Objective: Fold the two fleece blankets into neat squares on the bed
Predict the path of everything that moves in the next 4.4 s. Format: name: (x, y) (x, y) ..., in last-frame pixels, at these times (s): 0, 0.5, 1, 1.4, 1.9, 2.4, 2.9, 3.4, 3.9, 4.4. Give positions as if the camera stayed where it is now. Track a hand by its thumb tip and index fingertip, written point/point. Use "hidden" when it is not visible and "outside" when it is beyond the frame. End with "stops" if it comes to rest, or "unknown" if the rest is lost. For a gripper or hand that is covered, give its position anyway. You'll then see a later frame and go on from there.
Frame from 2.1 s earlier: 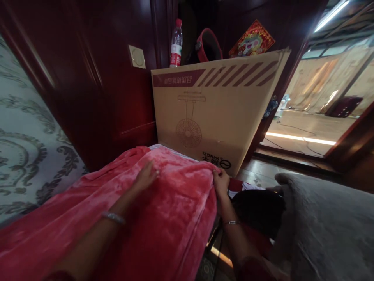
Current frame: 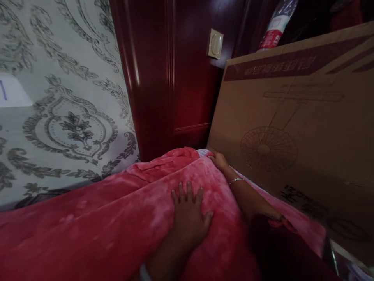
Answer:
pink-red fleece blanket: (99, 258) (109, 257) outside outside hidden hidden hidden hidden hidden hidden
left hand: (212, 212)/(201, 189) (211, 208)/(201, 187) (211, 212)/(201, 188) outside unknown
right hand: (208, 157)/(207, 157) (228, 172)/(230, 175) (248, 188)/(252, 184) (243, 218)/(241, 203) outside/(200, 279) unknown

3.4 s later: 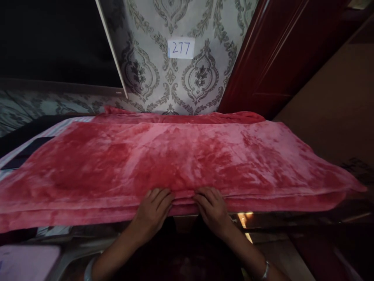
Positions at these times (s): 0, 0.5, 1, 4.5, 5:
pink-red fleece blanket: (175, 164) (175, 164) (177, 164) (188, 165) (192, 168)
left hand: (168, 201)/(174, 196) (165, 199)/(174, 195) (160, 199)/(176, 190) (110, 131)/(112, 129) (98, 168)/(104, 159)
right hand: (199, 199)/(193, 197) (206, 197)/(198, 191) (232, 197)/(218, 187) unknown

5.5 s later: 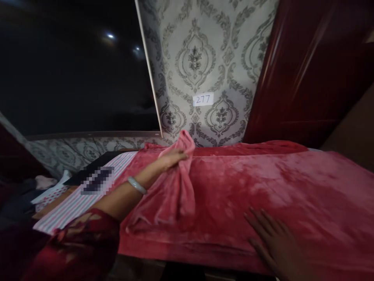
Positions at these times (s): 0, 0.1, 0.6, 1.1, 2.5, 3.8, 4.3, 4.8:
pink-red fleece blanket: (234, 199) (242, 200) (242, 202) (243, 203) (251, 201) (248, 196) (221, 184) (201, 179)
left hand: (187, 160)/(188, 157) (199, 170)/(200, 163) (177, 161)/(180, 157) (203, 155)/(200, 154) (208, 161)/(208, 155) (161, 185)/(167, 181) (161, 218)/(163, 202) (147, 214)/(151, 201)
right hand: (251, 238)/(243, 217) (253, 237)/(246, 216) (211, 212)/(208, 192) (207, 227)/(196, 216) (200, 228)/(196, 198) (190, 174)/(186, 166) (177, 167)/(177, 165) (174, 151)/(177, 150)

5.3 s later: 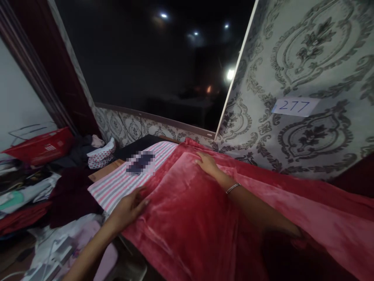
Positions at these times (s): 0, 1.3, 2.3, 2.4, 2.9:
pink-red fleece blanket: (272, 222) (317, 269) (316, 268) (313, 264) (288, 259)
left hand: (152, 198)/(150, 187) (198, 225)/(196, 205) (230, 222)/(228, 217) (229, 227)/(226, 206) (228, 247)/(232, 219)
right hand: (195, 160)/(194, 151) (246, 211)/(241, 194) (263, 239)/(251, 219) (262, 229)/(251, 210) (236, 171)/(234, 163)

